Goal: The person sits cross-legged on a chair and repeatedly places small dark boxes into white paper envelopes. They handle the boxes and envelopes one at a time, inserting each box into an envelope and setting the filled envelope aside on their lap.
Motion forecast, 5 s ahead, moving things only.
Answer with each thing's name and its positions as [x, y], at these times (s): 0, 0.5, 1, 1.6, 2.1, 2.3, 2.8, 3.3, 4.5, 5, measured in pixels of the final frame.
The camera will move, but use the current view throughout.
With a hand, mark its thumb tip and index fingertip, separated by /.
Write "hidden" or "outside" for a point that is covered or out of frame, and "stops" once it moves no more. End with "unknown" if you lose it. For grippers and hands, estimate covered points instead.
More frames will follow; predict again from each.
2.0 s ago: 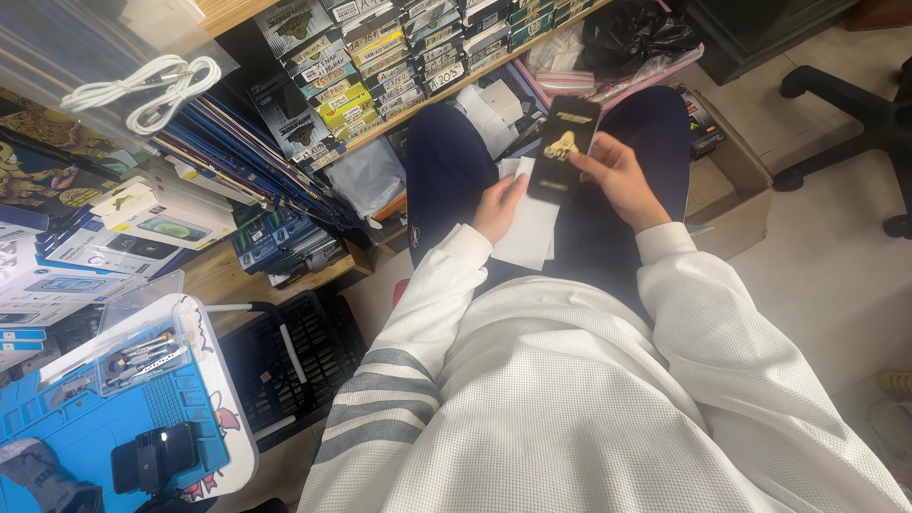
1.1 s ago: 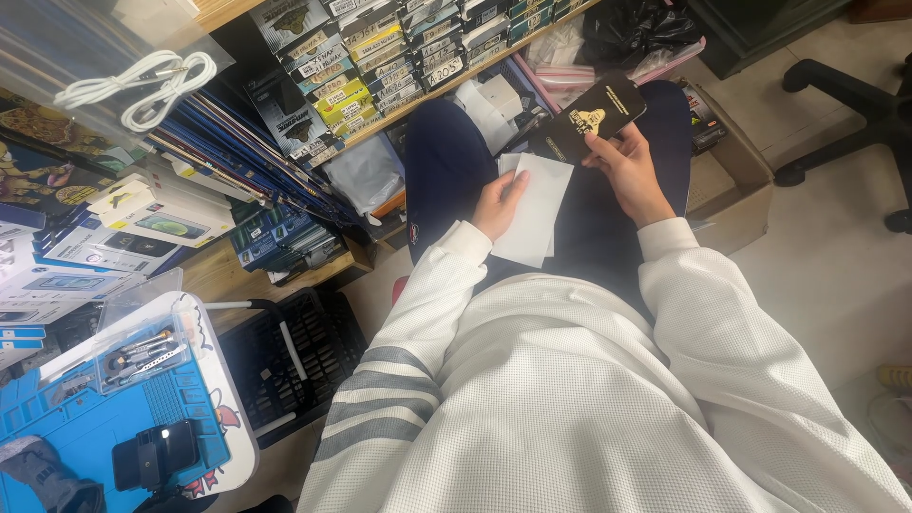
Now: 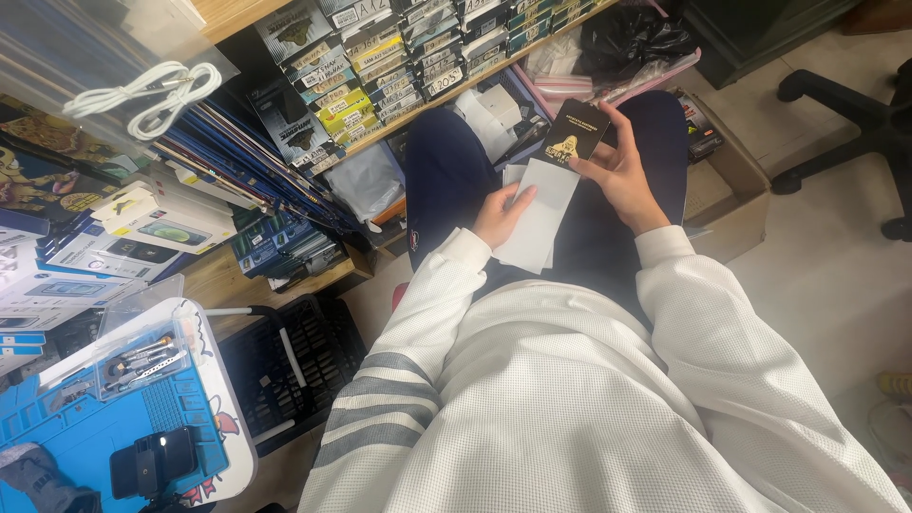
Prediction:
black screen protector with gold logo: [566, 148] [551, 169] hidden hidden hidden hidden hidden hidden hidden hidden
white paper sleeve: [536, 215] [539, 201] [541, 203] [729, 123] [719, 236] [710, 245] hidden hidden hidden hidden
left hand: [538, 189]/[543, 190] [534, 183]/[540, 185] [544, 186]/[536, 186] [523, 191]/[543, 199] [521, 193]/[540, 199] [521, 194]/[540, 200] [521, 204]/[539, 200] [523, 196]/[534, 185] [542, 196]/[539, 197] [550, 197]/[545, 202]
right hand: [569, 163]/[595, 103] [567, 166]/[578, 123] [564, 168]/[570, 166] [782, 138]/[796, 120] [733, 243]/[741, 236] [709, 251]/[720, 243] [699, 200]/[708, 190] [557, 159]/[557, 156] [559, 159]/[556, 167] [572, 148]/[568, 158]

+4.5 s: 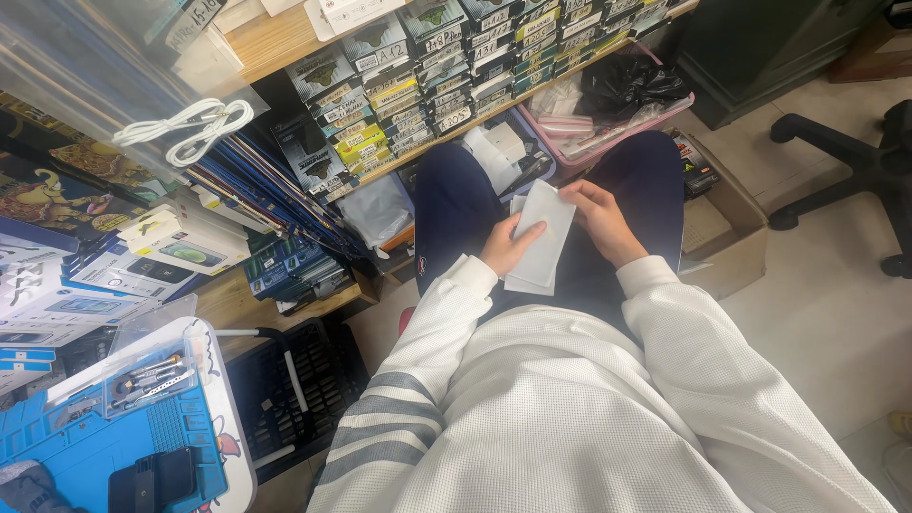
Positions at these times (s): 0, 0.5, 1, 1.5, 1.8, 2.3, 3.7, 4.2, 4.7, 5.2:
black screen protector with gold logo: hidden [561, 186] [577, 176] [596, 169] [568, 188] stops
right hand: [563, 190]/[560, 198] [575, 180]/[571, 189] [588, 171]/[584, 181] [611, 160]/[607, 174] [576, 176]/[570, 183] [561, 193]/[563, 156] [538, 227]/[521, 211] [579, 177]/[593, 139] [533, 237]/[520, 203] [564, 189]/[549, 175]

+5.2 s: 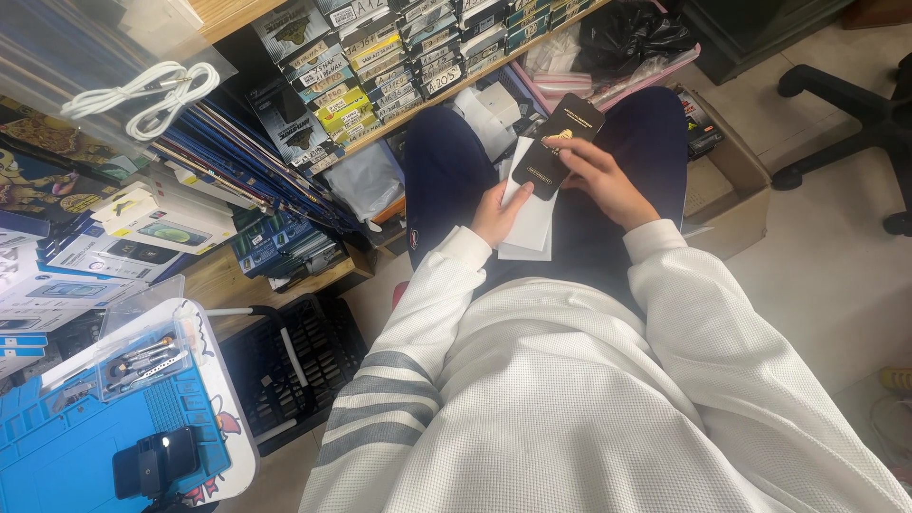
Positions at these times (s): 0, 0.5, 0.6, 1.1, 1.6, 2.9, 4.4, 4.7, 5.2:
right hand: [560, 150]/[544, 135] [549, 167]/[548, 125] [537, 184]/[528, 148] [557, 160]/[543, 144] [561, 155]/[562, 117] [564, 151]/[580, 101] [525, 204]/[512, 169] [543, 174]/[529, 152] [556, 156]/[562, 109]

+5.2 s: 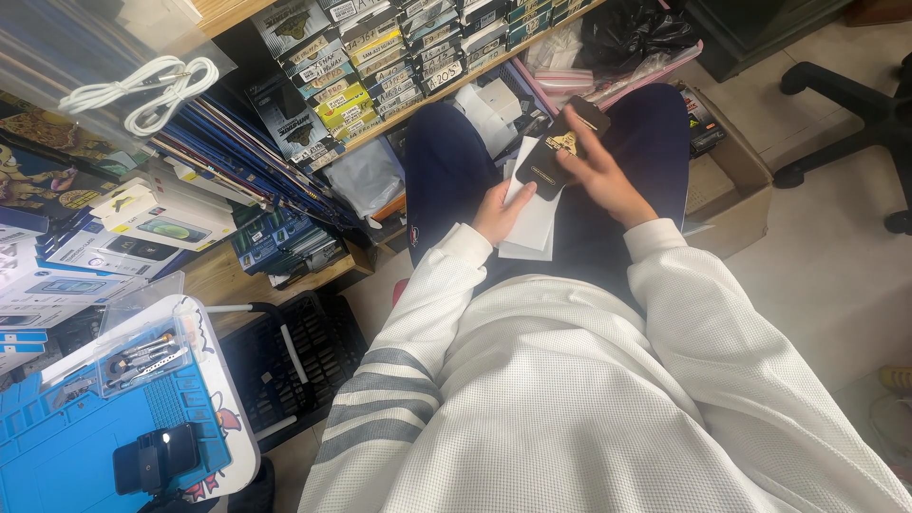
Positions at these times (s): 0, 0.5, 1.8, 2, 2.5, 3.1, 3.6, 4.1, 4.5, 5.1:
black screen protector with gold logo: [563, 147] [558, 140] [559, 143] [560, 145] [539, 133] [550, 136] [557, 140] [571, 130] [588, 117] [561, 140]
left hand: [539, 182]/[534, 202] [532, 181]/[530, 198] [536, 180]/[533, 197] [537, 180]/[533, 199] [519, 171]/[520, 190] [530, 173]/[530, 191] [541, 180]/[537, 195] [524, 170]/[519, 177] [533, 177]/[536, 181] [532, 174]/[537, 177]
right hand: [558, 152]/[564, 105] [534, 184]/[517, 167] [564, 149]/[560, 116] [577, 136]/[594, 93] [534, 187]/[517, 157] [569, 145]/[557, 120] [567, 147]/[561, 141] [586, 139]/[581, 135] [592, 129]/[592, 121] [564, 151]/[559, 146]

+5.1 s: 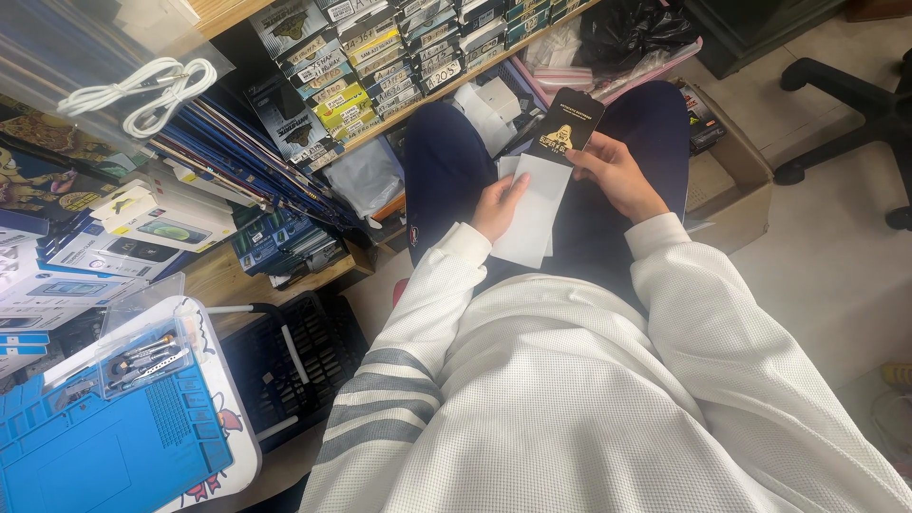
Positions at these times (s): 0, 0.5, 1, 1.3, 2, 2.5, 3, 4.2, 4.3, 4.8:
black screen protector with gold logo: [560, 138] [560, 144] [550, 157] [540, 168] hidden hidden hidden hidden hidden hidden
white paper sleeve: [532, 209] [534, 212] [533, 211] [532, 209] [556, 186] [764, 171] [705, 235] hidden hidden hidden
left hand: [531, 172]/[536, 175] [543, 182]/[543, 184] [541, 181]/[543, 184] [538, 179]/[542, 183] [533, 174]/[537, 178] [518, 182]/[539, 190] [521, 183]/[541, 189] [526, 188]/[530, 168] [528, 180]/[524, 160] [549, 189]/[534, 179]
right hand: [564, 149]/[559, 145] [573, 157]/[591, 107] [567, 154]/[570, 117] [565, 156]/[557, 140] [583, 148]/[586, 121] [781, 183]/[783, 185] [695, 244]/[701, 238] [557, 162]/[555, 145] [567, 152]/[564, 142] [565, 151]/[561, 160]

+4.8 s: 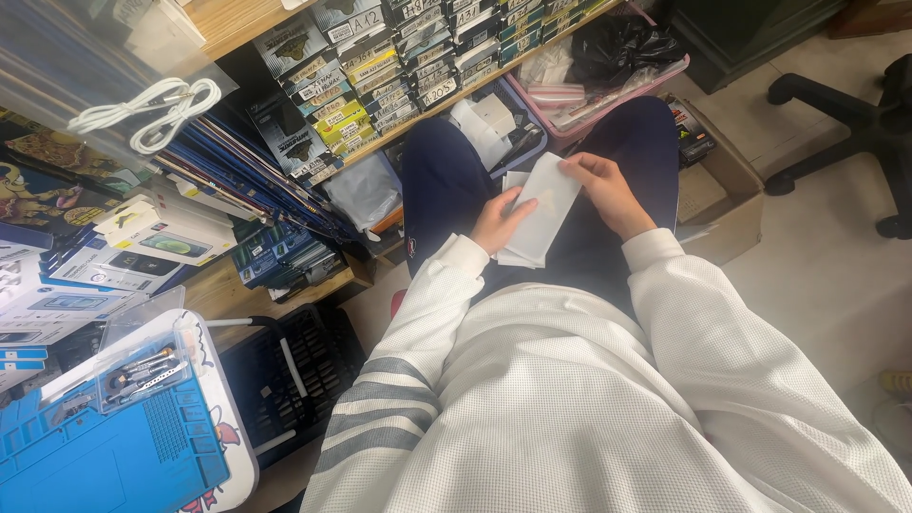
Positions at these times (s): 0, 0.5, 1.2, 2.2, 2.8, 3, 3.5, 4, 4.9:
black screen protector with gold logo: hidden hidden [574, 156] [605, 134] [563, 161] stops
white paper sleeve: [542, 207] [547, 207] [543, 207] [531, 216] stops
left hand: [546, 198]/[532, 189] [543, 205]/[543, 203] [545, 201]/[540, 200] [536, 195]/[535, 210] stops
right hand: [561, 161]/[558, 170] [573, 153]/[567, 163] [571, 146]/[565, 162] [608, 131]/[600, 137] [566, 160]/[605, 107] [554, 172]/[561, 125] [546, 191]/[532, 164] [545, 189]/[537, 154] [545, 197]/[535, 160]

